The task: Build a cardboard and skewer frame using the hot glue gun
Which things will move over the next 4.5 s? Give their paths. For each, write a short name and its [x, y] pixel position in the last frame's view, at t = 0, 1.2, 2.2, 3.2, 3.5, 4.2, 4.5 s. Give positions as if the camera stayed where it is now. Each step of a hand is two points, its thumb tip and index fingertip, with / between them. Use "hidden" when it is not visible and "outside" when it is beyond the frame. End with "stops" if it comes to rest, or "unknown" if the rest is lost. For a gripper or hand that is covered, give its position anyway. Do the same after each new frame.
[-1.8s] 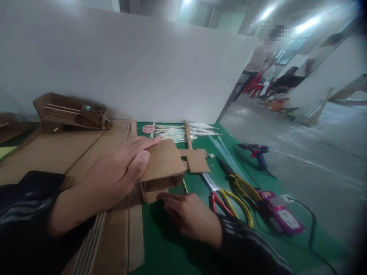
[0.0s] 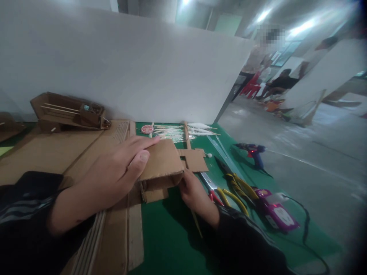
left hand: [145, 150]/[158, 140] [175, 265]/[194, 267] [165, 216]/[161, 216] [166, 218]/[161, 215] [168, 224]/[163, 217] [165, 217]/[161, 225] [160, 213]/[158, 217]
right hand: [177, 178]/[174, 181] [193, 171]/[190, 186] [167, 202]/[164, 220] [164, 212]/[166, 235] [162, 224]/[166, 227] [163, 206]/[163, 223] [171, 190]/[168, 215]

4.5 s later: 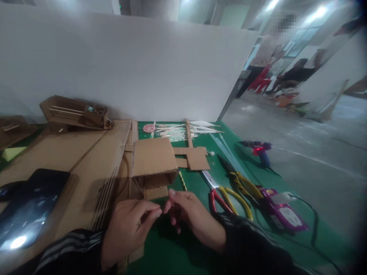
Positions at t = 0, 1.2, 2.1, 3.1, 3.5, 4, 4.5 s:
left hand: [158, 209]/[157, 213] [95, 162]/[100, 160] [90, 106]/[87, 108] [154, 223]/[142, 222] [158, 246]/[150, 241] [155, 226]/[145, 229] [149, 208]/[147, 217]
right hand: [169, 188]/[167, 211] [185, 187]/[189, 198] [184, 187]/[187, 196] [165, 232]/[149, 216] [172, 241]/[153, 231] [169, 235]/[154, 221] [160, 227]/[150, 210]

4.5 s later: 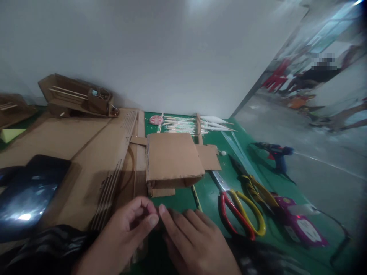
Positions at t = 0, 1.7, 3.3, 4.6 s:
left hand: [159, 211]/[154, 218] [157, 229]/[156, 232] unknown
right hand: [169, 232]/[159, 212] [165, 229]/[160, 231] [203, 233]/[202, 239] [159, 257]/[147, 242]

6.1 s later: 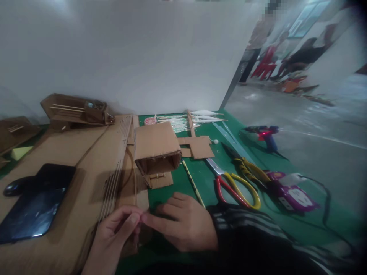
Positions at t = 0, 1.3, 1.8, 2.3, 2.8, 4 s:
left hand: [137, 212]/[140, 218] [147, 221]/[140, 220] [143, 220]/[139, 221] [141, 219]/[137, 217] [139, 225]/[139, 227] [144, 222]/[136, 218]
right hand: [160, 227]/[143, 214] [158, 226]/[144, 217] [158, 225]/[144, 216] [160, 224]/[144, 217] [155, 235]/[142, 235] [162, 224]/[146, 217]

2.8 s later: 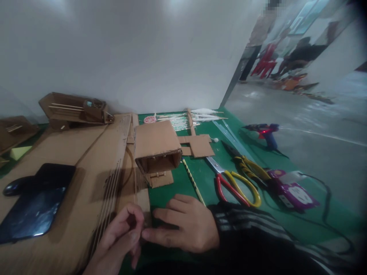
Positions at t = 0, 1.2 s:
left hand: [139, 224]/[139, 225] [144, 220]/[137, 217]
right hand: [156, 233]/[143, 234] [162, 223]/[146, 216]

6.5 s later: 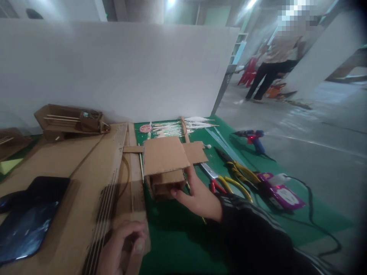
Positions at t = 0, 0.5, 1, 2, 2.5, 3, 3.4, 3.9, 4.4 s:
cardboard box frame with skewers: [165, 165] [164, 165] [164, 167] [161, 166] [142, 168] stops
right hand: [173, 189]/[177, 153] [171, 196]/[177, 153] [173, 192]/[181, 151] [172, 178]/[184, 150] [176, 182]/[172, 181] [177, 179]/[173, 181] [170, 190]/[166, 193] [164, 200]/[156, 194] [162, 206]/[151, 191]

